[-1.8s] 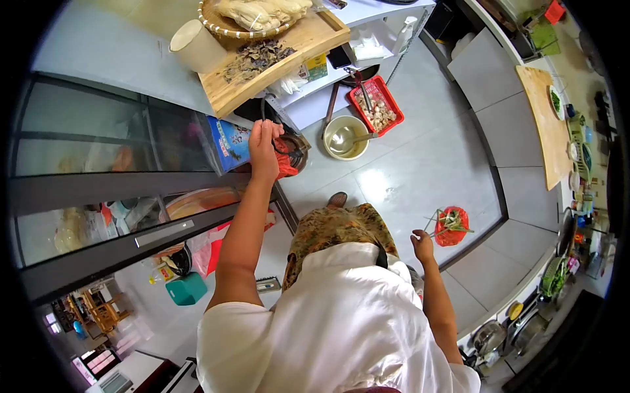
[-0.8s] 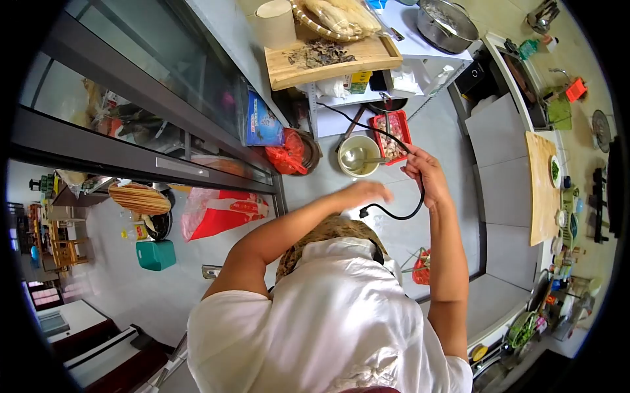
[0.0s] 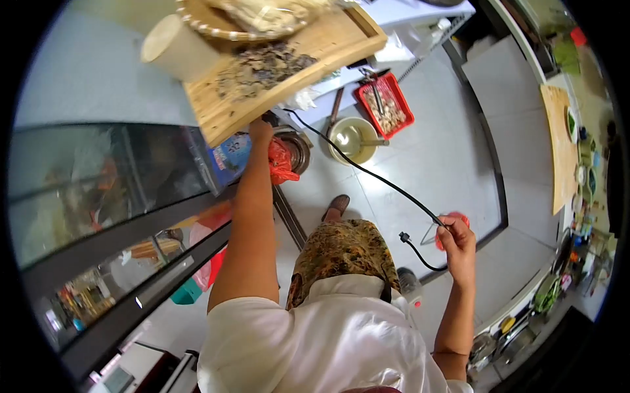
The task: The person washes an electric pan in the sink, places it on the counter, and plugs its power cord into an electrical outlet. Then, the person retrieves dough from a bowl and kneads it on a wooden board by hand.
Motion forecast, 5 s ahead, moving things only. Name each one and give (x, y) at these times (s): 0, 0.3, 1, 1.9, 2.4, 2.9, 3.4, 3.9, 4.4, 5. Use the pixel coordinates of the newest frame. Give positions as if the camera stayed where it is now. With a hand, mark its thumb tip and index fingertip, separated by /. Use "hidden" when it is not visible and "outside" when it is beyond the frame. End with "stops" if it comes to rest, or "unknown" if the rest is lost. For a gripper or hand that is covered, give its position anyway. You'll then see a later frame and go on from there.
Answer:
black power cord with thermostat dial: (372, 175) (373, 168) (382, 178) (416, 202) (476, 328) (425, 341) (463, 345) (429, 363) (433, 391) outside
left hand: (266, 122)/(259, 111) (267, 117)/(263, 106) (263, 110)/(254, 103) (300, 139)/(302, 140) (394, 227)/(389, 235) (467, 268)/(463, 270) (491, 341)/(490, 341) (446, 380)/(442, 380) (463, 382)/(456, 378) outside
right hand: (440, 229)/(438, 223) (444, 223)/(442, 219) (445, 216)/(442, 216) (454, 241)/(450, 236) (493, 353)/(491, 344) (430, 387)/(436, 382) (435, 353)/(433, 343) (431, 357)/(434, 347) outside outside

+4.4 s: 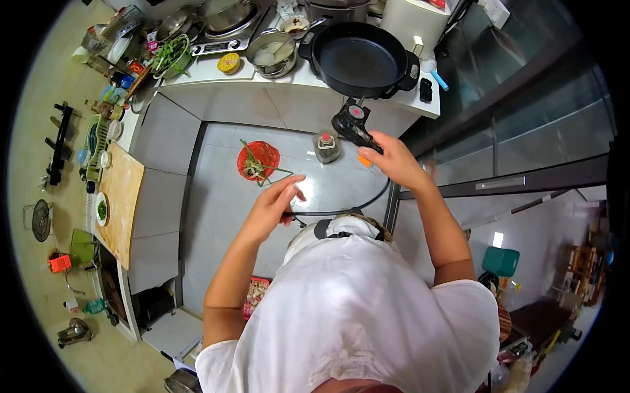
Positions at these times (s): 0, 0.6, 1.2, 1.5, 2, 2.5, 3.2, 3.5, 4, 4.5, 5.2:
black power cord with thermostat dial: (345, 211) (351, 195) (396, 170) (420, 137) (440, 130) (439, 148) (422, 119) (425, 130) (419, 112) (421, 113) (445, 110)
left hand: (292, 186)/(303, 180) (325, 155)/(332, 160) (387, 137)/(387, 142) (398, 117)/(398, 121) (387, 155)/(382, 154) (322, 177)/(320, 179) (387, 120)/(389, 104) (403, 96)/(407, 74) (406, 91)/(409, 73) (407, 85)/(410, 66) (401, 84)/(396, 66)
right hand: (361, 151)/(365, 146) (371, 164)/(383, 142) (404, 135)/(398, 135) (442, 109)/(441, 111) (474, 100)/(471, 96) (518, 99)/(512, 93) (440, 115)/(442, 118) (431, 108)/(434, 107) (430, 102)/(439, 101) (430, 103)/(438, 101) (433, 90)/(440, 90)

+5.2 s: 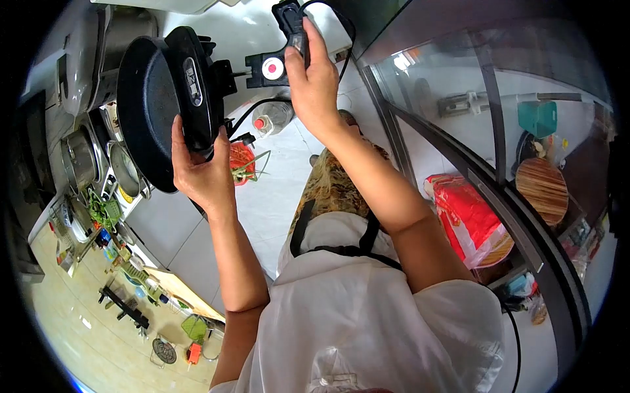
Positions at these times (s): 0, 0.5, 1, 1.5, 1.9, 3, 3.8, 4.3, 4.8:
black power cord with thermostat dial: (345, 67) (342, 86) (334, 82) (337, 80) (343, 84) (335, 87) (281, 119) (287, 123) (288, 118)
small black plastic cover: (288, 17) (288, 17) (288, 17) (288, 17) (288, 17) (288, 17) (293, 28) (310, 22) outside
left hand: (218, 132)/(182, 118) (220, 132)/(183, 118) (223, 130)/(185, 118) (237, 125)/(199, 108) (235, 126)/(196, 114) (246, 123)/(206, 113) (215, 183)/(213, 179) (195, 190)/(200, 185) (178, 188)/(182, 181)
right hand: (288, 53)/(306, 25) (262, 59)/(285, 26) (264, 47)/(278, 23) (275, 53)/(287, 29) (279, 52)/(289, 33) (263, 50)/(272, 29) (303, 44)/(300, 17) (337, 39)/(327, 7) outside

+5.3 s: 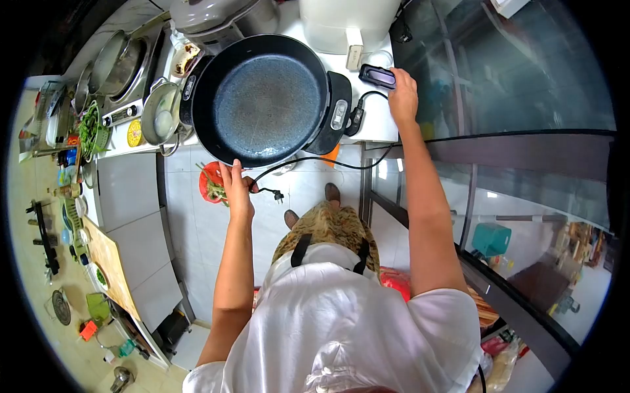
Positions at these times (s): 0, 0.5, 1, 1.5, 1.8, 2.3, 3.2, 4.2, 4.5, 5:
black power cord with thermostat dial: (345, 165) (342, 167) (327, 173) (340, 170) (342, 164) (339, 165) (320, 159) (380, 173) (363, 143) (372, 151)
black electric pan: (260, 101) (260, 101) (260, 101) (260, 101) (260, 101) (262, 100) (266, 99) (249, 108) (264, 98) (267, 98)
small black plastic cover: (378, 77) (384, 168) (377, 165) (381, 92) (374, 81) stops
left hand: (235, 162)/(230, 156) (237, 164)/(234, 158) (240, 164)/(236, 155) (239, 164)/(241, 159) (239, 162)/(233, 156) (236, 152)/(228, 147) (249, 156)/(239, 152) (232, 160)/(234, 160) (190, 105)/(181, 104) (189, 82)/(190, 84)
right hand: (395, 88)/(394, 69) (391, 186)/(377, 180) (383, 176)/(373, 176) (384, 90)/(384, 100) (385, 73)/(386, 89) (367, 126)/(368, 118) (361, 117)/(367, 109) (342, 189)/(349, 189) (361, 137)/(365, 137) (363, 107)/(357, 121)

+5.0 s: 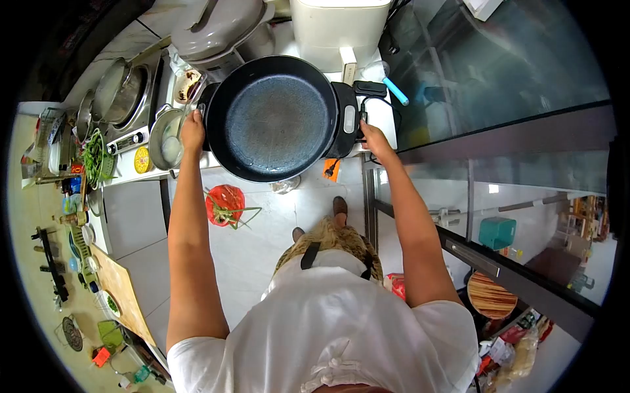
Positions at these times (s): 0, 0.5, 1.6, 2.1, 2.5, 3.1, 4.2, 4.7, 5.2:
black power cord with thermostat dial: (374, 160) (382, 152) (395, 178) (415, 213) (462, 227) (447, 115) (431, 69) (445, 76) (441, 58)
left hand: (196, 108)/(195, 110) (197, 110)/(197, 111) (334, 218)/(341, 227) (399, 239)/(394, 234) (477, 195)/(473, 191) (438, 127)/(439, 121) outside outside outside
right hand: (362, 120)/(357, 134) (358, 119)/(353, 129) (398, 188)/(395, 185) (431, 250)/(430, 244) (490, 203)/(482, 184) (485, 49)/(464, 40) outside (501, 5)/outside (483, 6)/(476, 5)

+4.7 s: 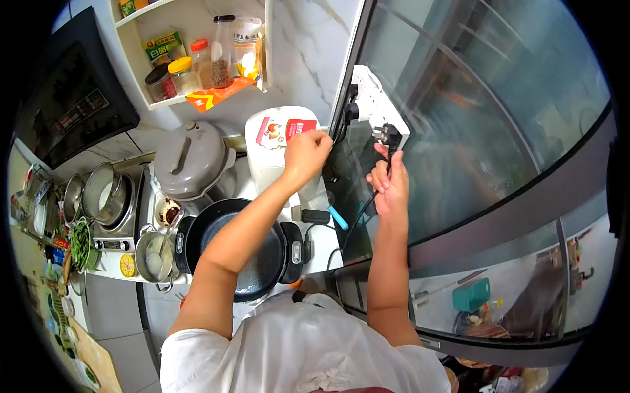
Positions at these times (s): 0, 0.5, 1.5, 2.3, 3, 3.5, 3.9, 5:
black power cord with thermostat dial: (350, 232) (346, 220) (354, 221) (349, 208) (351, 213) (312, 223) (320, 228) (333, 207)
left hand: (328, 139)/(326, 138) (355, 93)/(351, 88) (355, 90)/(350, 86) (353, 89)/(349, 87) (342, 89)/(339, 91) (298, 120)/(296, 110) (320, 132)/(319, 130) (339, 95)/(338, 93)
right hand: (400, 151)/(375, 148) (383, 161)/(378, 161) (377, 161)/(373, 161) (378, 151)/(378, 152) (379, 151)/(380, 153) (346, 153)/(351, 153) (346, 142)/(353, 142) (344, 139)/(353, 130)

